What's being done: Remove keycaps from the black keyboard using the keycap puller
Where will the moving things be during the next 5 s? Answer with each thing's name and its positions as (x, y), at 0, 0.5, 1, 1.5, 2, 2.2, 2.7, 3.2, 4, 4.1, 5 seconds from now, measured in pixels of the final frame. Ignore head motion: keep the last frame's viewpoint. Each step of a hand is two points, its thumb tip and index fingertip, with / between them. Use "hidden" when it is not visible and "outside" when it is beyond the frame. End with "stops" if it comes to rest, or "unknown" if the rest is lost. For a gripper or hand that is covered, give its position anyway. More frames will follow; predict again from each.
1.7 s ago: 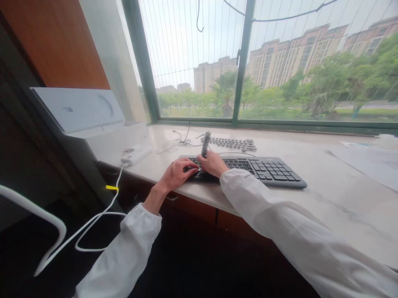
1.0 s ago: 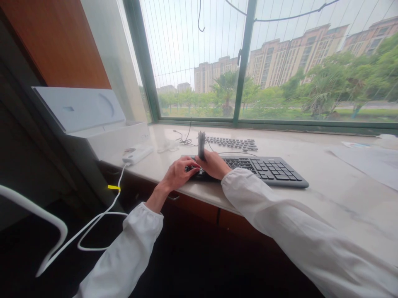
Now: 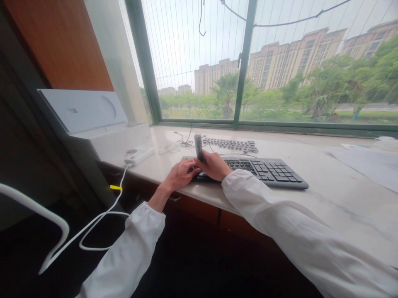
gray keycap puller: (199, 148) (198, 152) (210, 139) (202, 147) (201, 150) (201, 150) (200, 149) (218, 138) (237, 131) (235, 131) (234, 133)
left hand: (200, 170)/(203, 169) (199, 171)/(200, 172) (201, 170)/(201, 170) (194, 162)/(192, 162) (196, 164)/(195, 159) (196, 165)/(195, 160) (194, 163)/(193, 160) (195, 162)/(192, 157) (217, 142)/(217, 141) (218, 142)/(217, 141) unknown
right hand: (196, 159)/(198, 161) (194, 162)/(198, 160) (203, 149)/(205, 150) (194, 160)/(200, 167) (195, 160)/(206, 171) (195, 160)/(207, 172) (195, 160)/(197, 169) (217, 145)/(217, 149) (236, 138)/(237, 143) stops

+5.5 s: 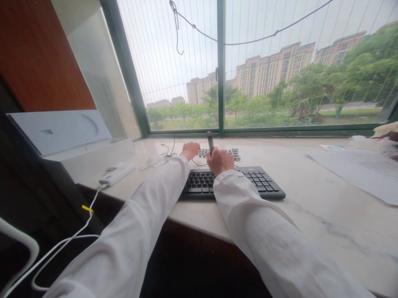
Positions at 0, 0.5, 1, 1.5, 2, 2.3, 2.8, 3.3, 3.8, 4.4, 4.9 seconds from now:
gray keycap puller: (210, 143) (217, 143) (220, 141) (216, 142) (213, 142) (208, 143) (194, 154) (183, 162) stops
left hand: (200, 151)/(199, 150) (186, 155)/(188, 156) (199, 155)/(197, 152) (197, 152)/(199, 152) (186, 145)/(186, 147) (162, 175)/(164, 177) (172, 189)/(174, 184) stops
right hand: (210, 152)/(213, 156) (215, 149)/(217, 154) (218, 148)/(220, 152) (215, 150)/(218, 153) (213, 150)/(216, 152) (208, 150)/(212, 150) (180, 162)/(187, 173) (171, 173)/(177, 177) (173, 172)/(177, 175) stops

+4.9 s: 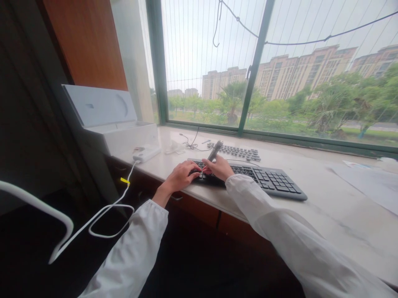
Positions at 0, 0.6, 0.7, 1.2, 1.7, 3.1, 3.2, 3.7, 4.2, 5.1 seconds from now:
gray keycap puller: (214, 152) (206, 152) (205, 150) (202, 151) (201, 154) (211, 150) (211, 150) (210, 149) (206, 150) (209, 150)

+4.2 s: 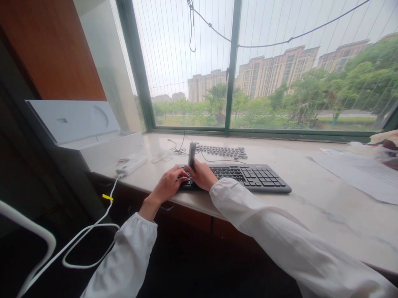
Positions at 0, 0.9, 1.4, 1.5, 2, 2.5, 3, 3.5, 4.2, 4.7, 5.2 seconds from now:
gray keycap puller: (192, 155) (195, 155) (188, 156) (187, 156) (188, 157) (195, 154) (192, 155) (189, 157) (185, 160) (186, 159) (190, 157)

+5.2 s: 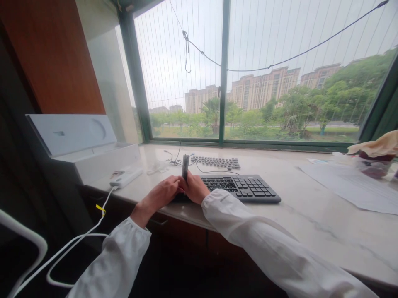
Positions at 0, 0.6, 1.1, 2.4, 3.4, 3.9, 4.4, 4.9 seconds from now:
gray keycap puller: (185, 168) (183, 169) (183, 170) (180, 173) stops
right hand: (180, 178)/(182, 178) (179, 179)/(181, 178) (178, 180)/(181, 179) (176, 183)/(179, 181) stops

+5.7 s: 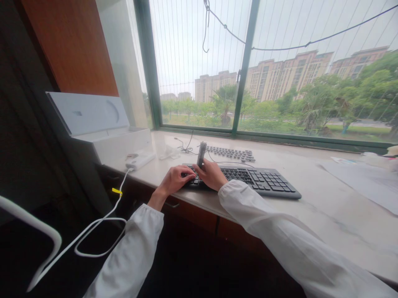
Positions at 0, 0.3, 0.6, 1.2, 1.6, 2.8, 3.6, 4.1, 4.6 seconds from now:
gray keycap puller: (201, 156) (206, 156) (200, 160) (197, 164) (210, 151) (202, 156) (210, 152) (240, 143) (240, 140)
small black keycap: hidden hidden hidden hidden (184, 172) (192, 168) (192, 151) (214, 148) hidden
left hand: (196, 176)/(196, 177) (196, 176)/(197, 177) (196, 177)/(197, 178) (195, 179)/(196, 179) (190, 172)/(192, 168) (193, 172)/(192, 168) (194, 155)/(192, 151) (214, 152)/(213, 151) (210, 154)/(211, 152)
right hand: (194, 166)/(199, 170) (197, 166)/(200, 170) (192, 169)/(195, 170) (191, 170)/(193, 170) (202, 160)/(206, 168) (194, 164)/(197, 173) (210, 159)/(210, 162) (235, 147)/(232, 151) (234, 144)/(231, 148)

